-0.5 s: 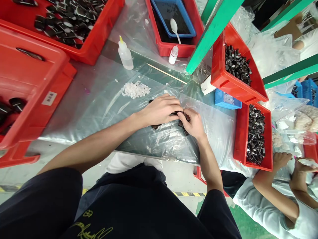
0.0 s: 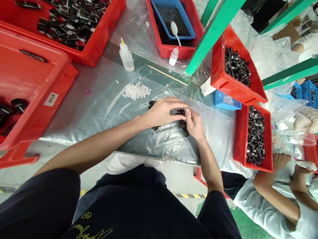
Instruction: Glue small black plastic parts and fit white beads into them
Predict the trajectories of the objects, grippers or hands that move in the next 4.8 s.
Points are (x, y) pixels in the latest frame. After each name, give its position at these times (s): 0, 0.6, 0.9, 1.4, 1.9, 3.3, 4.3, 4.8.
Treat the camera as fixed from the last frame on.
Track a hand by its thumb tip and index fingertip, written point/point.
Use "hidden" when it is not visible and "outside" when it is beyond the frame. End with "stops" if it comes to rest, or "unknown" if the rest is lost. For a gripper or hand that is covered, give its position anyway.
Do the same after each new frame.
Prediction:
small stack of black plastic parts: (180, 112) (192, 109) (193, 110) (191, 112) (192, 112) (191, 114) (190, 109) (188, 108)
left hand: (186, 117)/(187, 109) (178, 108)/(179, 109) (181, 108)/(182, 109) (190, 110)/(185, 109) (190, 109)/(186, 109) (174, 105)/(176, 105) (186, 105)/(184, 106) (188, 105)/(184, 107)
right hand: (186, 108)/(183, 119) (199, 102)/(197, 117) (199, 102)/(196, 118) (197, 103)/(194, 119) (199, 103)/(195, 119) (191, 108)/(195, 121) (194, 106)/(190, 116) (192, 105)/(189, 116)

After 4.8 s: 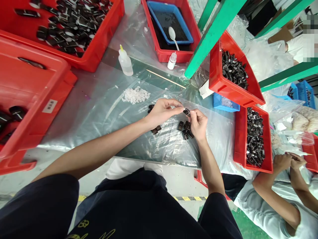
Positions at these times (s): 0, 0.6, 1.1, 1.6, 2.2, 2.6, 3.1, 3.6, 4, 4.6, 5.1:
small stack of black plastic parts: hidden hidden hidden (155, 103) (179, 112) (187, 108) (182, 110) (182, 113) (192, 114) hidden hidden
small stack of black plastic parts: hidden hidden hidden (163, 106) hidden hidden hidden hidden (162, 106) (166, 107) (187, 112)
left hand: (187, 109)/(183, 110) (187, 110)/(183, 110) (179, 106)/(177, 105) (160, 108)/(157, 108) (179, 112)/(177, 111) (171, 109)/(170, 110) (180, 107)/(177, 108) (182, 110)/(178, 109) (160, 106)/(158, 105) (161, 109)/(162, 109) (172, 108)/(173, 109)
right hand: (191, 109)/(189, 119) (191, 109)/(189, 120) (189, 111)/(189, 120) (192, 112)/(198, 119) (177, 117)/(178, 111) (186, 111)/(187, 110) (182, 113)/(182, 112) (182, 115)/(182, 114) (193, 116)/(194, 116) (183, 117)/(183, 113) (184, 113)/(181, 110)

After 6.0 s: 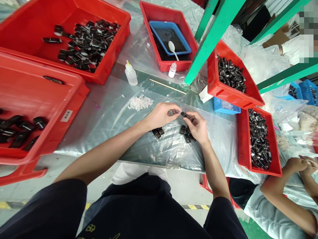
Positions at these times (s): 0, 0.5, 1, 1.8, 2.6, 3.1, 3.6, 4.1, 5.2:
small stack of black plastic parts: (185, 116) (186, 115) (186, 115) (186, 115) (186, 116) (190, 116) (195, 118) hidden hidden
row of black plastic parts: hidden hidden hidden hidden hidden hidden (157, 120) (160, 123) (181, 120)
left hand: (179, 114)/(181, 114) (181, 114)/(181, 114) (183, 112)/(180, 112) (184, 114)/(180, 114) (185, 117)/(180, 117) (181, 110)/(177, 110) (158, 121)/(157, 117) (159, 126)/(159, 122) (176, 119)/(179, 118)
right hand: (183, 118)/(183, 115) (183, 118)/(184, 115) (184, 117)/(184, 115) (185, 117)/(184, 114) (185, 118)/(182, 115) (189, 117)/(186, 114) (198, 116)/(195, 117) (193, 115)/(191, 117) (178, 121)/(176, 117)

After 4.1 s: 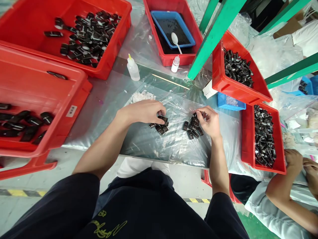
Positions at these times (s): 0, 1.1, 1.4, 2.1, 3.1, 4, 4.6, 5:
row of black plastic parts: (162, 119) (184, 116) (190, 112) (188, 112) (188, 112) (187, 113) (187, 114) (193, 110)
left hand: (162, 122)/(161, 118) (179, 115)/(182, 114) (176, 104)/(177, 103) (176, 107)/(176, 108) (185, 109)/(181, 107) (185, 110)/(181, 110) (186, 111)/(182, 109) (176, 104)/(178, 104)
right hand: (197, 111)/(195, 113) (181, 117)/(179, 113) (187, 114)/(186, 110) (187, 115)/(185, 111) (187, 116)/(186, 112) (186, 117)/(185, 112) (186, 117)/(185, 114) (190, 113)/(189, 109)

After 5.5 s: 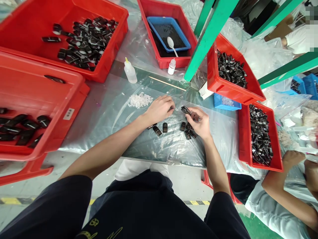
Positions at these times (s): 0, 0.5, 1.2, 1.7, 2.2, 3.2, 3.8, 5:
row of black plastic parts: (187, 111) (187, 112) (185, 115) (183, 117) (197, 115) hidden hidden hidden
bunch of black plastic parts: (158, 129) (158, 129) (158, 129) (158, 129) (158, 129) (167, 127) (181, 119) (188, 111)
left hand: (173, 109)/(173, 110) (181, 108)/(179, 108) (181, 113)/(177, 114) (180, 116)/(176, 113) (173, 112)/(170, 110) (165, 131)/(167, 129) (176, 120)/(177, 117) (182, 107)/(179, 107)
right hand: (185, 114)/(185, 110) (185, 115)/(184, 111) (182, 118)/(180, 114) (181, 120)/(178, 116) (194, 117)/(191, 114) (194, 113)/(193, 116) (176, 123)/(177, 117) (189, 113)/(187, 110)

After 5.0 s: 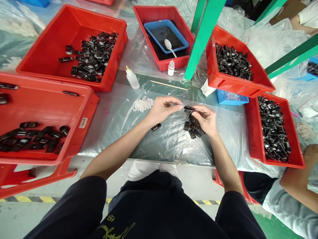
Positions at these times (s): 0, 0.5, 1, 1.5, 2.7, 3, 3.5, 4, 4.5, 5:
left hand: (184, 107)/(181, 107) (177, 111)/(179, 113) (183, 111)/(180, 111) (186, 111)/(181, 112) (179, 111)/(180, 113) (179, 111)/(181, 111) (182, 110)/(183, 110) (183, 110)/(184, 113) (185, 114)/(185, 117) (186, 116)/(182, 112)
right hand: (191, 112)/(190, 109) (194, 111)/(193, 107) (193, 112)/(191, 109) (191, 114)/(189, 112) (197, 109)/(197, 106) (196, 110)/(196, 107) (195, 111)/(194, 108) (193, 112)/(192, 110) (191, 115)/(189, 114) (191, 116)/(188, 115)

